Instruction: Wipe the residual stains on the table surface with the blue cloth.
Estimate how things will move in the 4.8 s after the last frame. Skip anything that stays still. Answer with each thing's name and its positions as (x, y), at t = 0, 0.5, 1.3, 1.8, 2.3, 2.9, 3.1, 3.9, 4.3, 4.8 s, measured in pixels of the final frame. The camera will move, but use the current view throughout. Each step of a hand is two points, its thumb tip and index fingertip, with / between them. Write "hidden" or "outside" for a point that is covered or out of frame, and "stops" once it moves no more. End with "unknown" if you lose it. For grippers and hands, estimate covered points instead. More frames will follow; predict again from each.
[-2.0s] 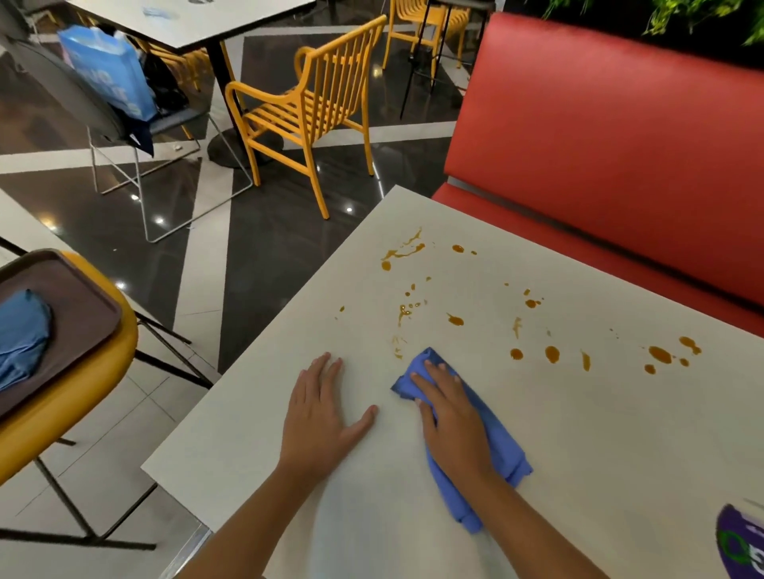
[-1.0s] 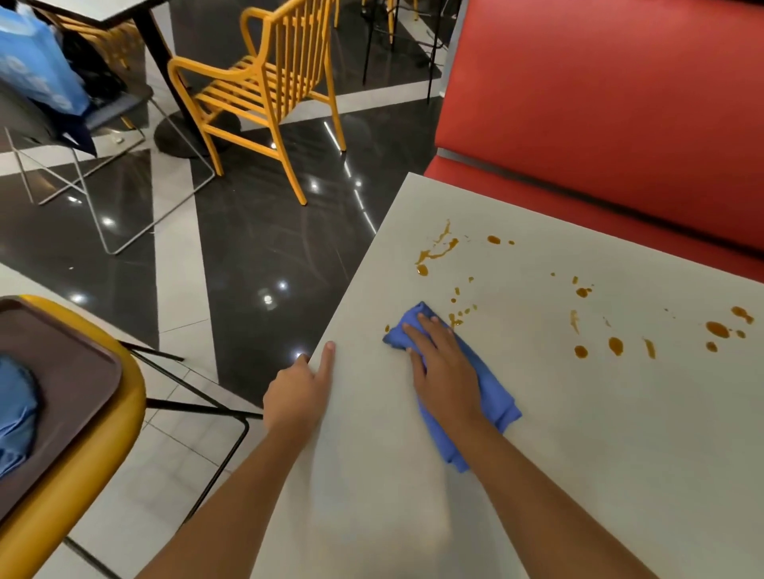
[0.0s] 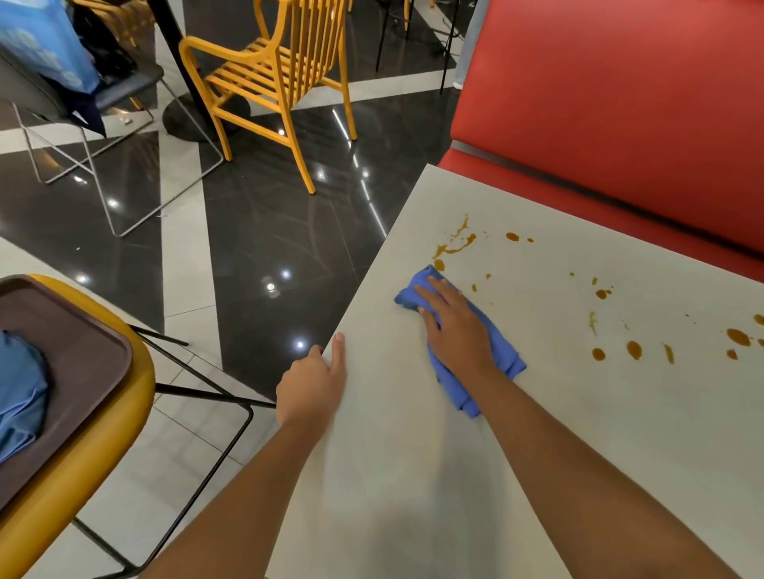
blue cloth: (461, 340) (442, 376) (464, 361) (458, 312) (510, 363) (518, 330) (568, 357) (589, 374) (532, 386) (636, 388)
left hand: (337, 333)/(320, 350) (337, 333)/(321, 353) (338, 332)/(324, 357) (340, 332)/(320, 343) (339, 328)/(327, 346) (394, 282)/(361, 265) (393, 283)/(361, 268) stops
right hand: (425, 306)/(418, 286) (403, 343)/(393, 325) (431, 323)/(428, 306) (430, 276)/(429, 256) (475, 324)/(477, 300) (487, 291)/(484, 274) (538, 315)/(541, 291) (561, 328)/(564, 303) (494, 355)/(507, 329) (610, 344)/(611, 318)

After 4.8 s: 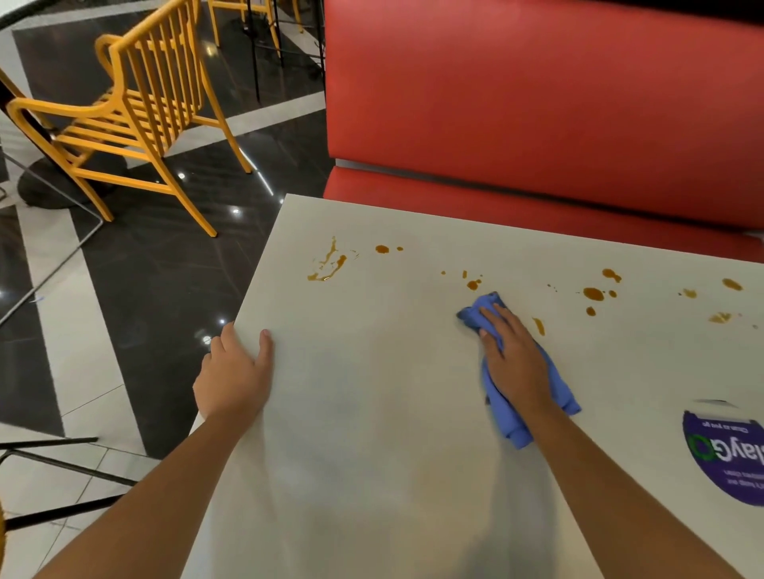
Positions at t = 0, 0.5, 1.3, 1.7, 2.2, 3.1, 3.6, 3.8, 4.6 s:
blue cloth: (518, 369) (478, 401) (614, 403) (582, 431) (582, 385) (698, 464) (697, 393) outside outside
left hand: (266, 330)/(231, 325) (265, 333)/(224, 326) (469, 382)/(396, 336) (466, 381)/(393, 338) (468, 381)/(395, 338) (469, 384)/(396, 341) (614, 396)/(552, 356) (672, 386)/(598, 336) (703, 372)/(618, 327)
right hand: (488, 332)/(484, 307) (442, 365)/(436, 348) (586, 357)/(590, 334) (544, 393)/(525, 372) (549, 353)/(550, 327) (669, 413)/(660, 373) (667, 348)/(654, 320) (758, 380)/(747, 352) (753, 335)/(738, 313)

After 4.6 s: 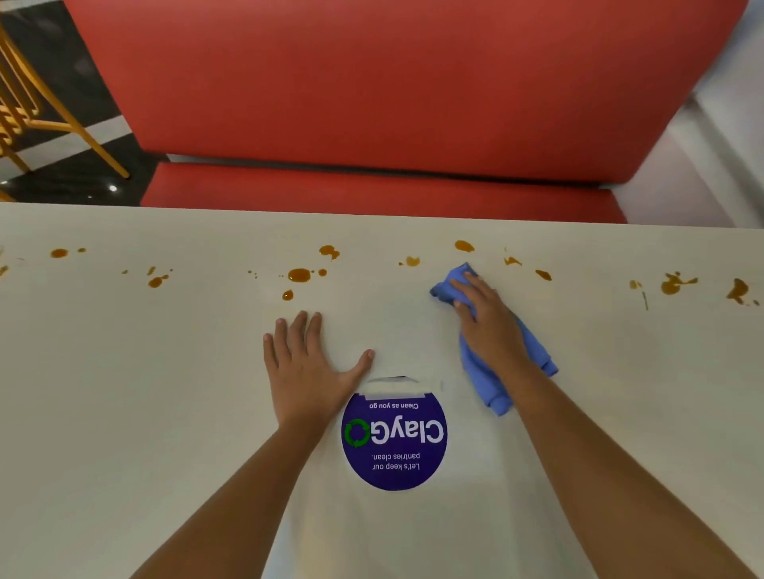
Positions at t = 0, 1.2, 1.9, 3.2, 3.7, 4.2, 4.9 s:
blue cloth: (493, 338) (501, 292) (486, 281) (509, 311) (495, 357) (442, 307) (504, 333)
right hand: (459, 300)/(453, 277) (477, 254)/(475, 236) (458, 245)/(455, 239) (475, 274)/(470, 254) (456, 316)/(456, 290) (400, 280)/(386, 264) (466, 295)/(462, 268)

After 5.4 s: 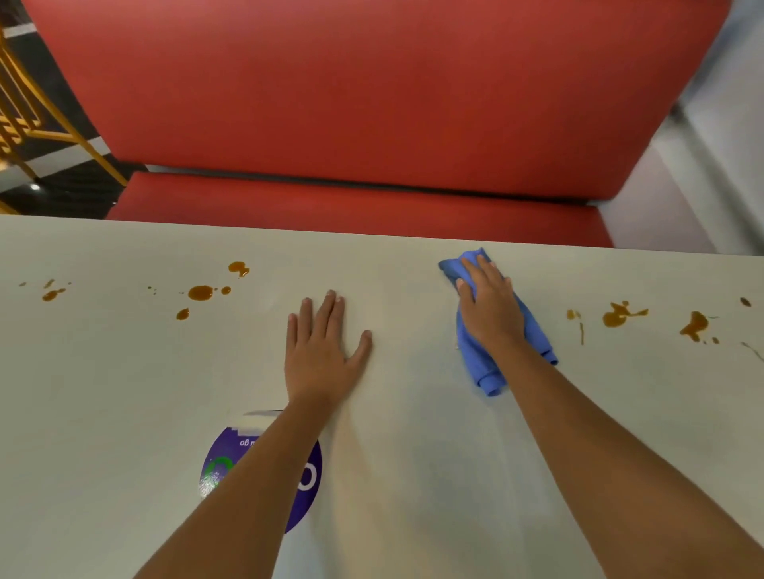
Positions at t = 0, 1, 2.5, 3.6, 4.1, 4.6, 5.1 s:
blue cloth: (497, 321) (518, 323) (751, 496) (732, 512) (762, 537) (640, 460) (638, 395)
left hand: (367, 328)/(337, 287) (376, 330)/(338, 292) (372, 335)/(338, 299) (490, 360)/(442, 318) stops
right hand: (465, 278)/(464, 256) (484, 282)/(488, 255) (693, 431)/(695, 394) (666, 433)/(652, 417) (676, 457)/(654, 436) (574, 412)/(560, 385) (583, 346)/(579, 315)

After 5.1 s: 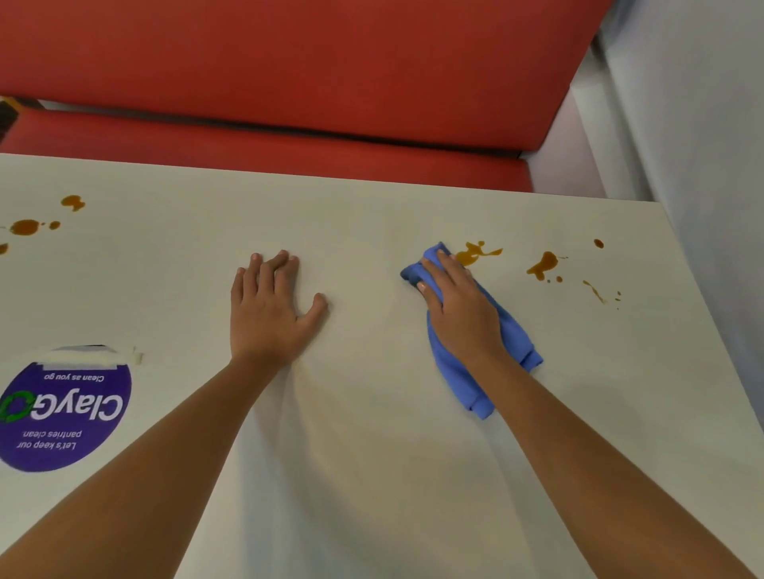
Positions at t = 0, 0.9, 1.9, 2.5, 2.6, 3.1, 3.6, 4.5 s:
blue cloth: (470, 330) (492, 274) (534, 325) (511, 368) (526, 369) (525, 307) (548, 325) (564, 312)
left hand: (321, 293)/(290, 257) (319, 292)/(290, 259) (320, 292)/(290, 259) (388, 288)/(362, 249) (420, 281)/(396, 234) (428, 276)/(409, 232) (430, 274)/(385, 227) (428, 273)/(385, 226)
right hand: (423, 283)/(426, 253) (455, 232)/(459, 208) (495, 273)/(506, 245) (475, 327)/(469, 304) (495, 331)/(490, 302) (493, 269)/(486, 246) (513, 284)/(508, 259) (541, 272)/(544, 246)

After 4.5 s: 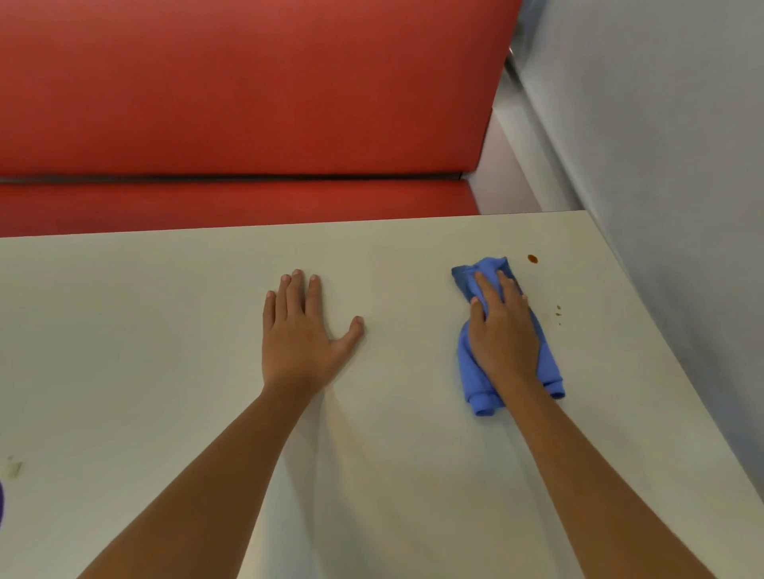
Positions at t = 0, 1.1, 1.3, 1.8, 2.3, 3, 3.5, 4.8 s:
blue cloth: (507, 335) (599, 396) (651, 403) (613, 399) (643, 353) (608, 309) (545, 285) (547, 275)
right hand: (478, 297)/(478, 270) (565, 349)/(553, 319) (630, 355)/(621, 326) (587, 351)/(585, 319) (627, 309)/(631, 287) (592, 267)/(595, 245) (519, 250)/(514, 225) (526, 243)/(519, 221)

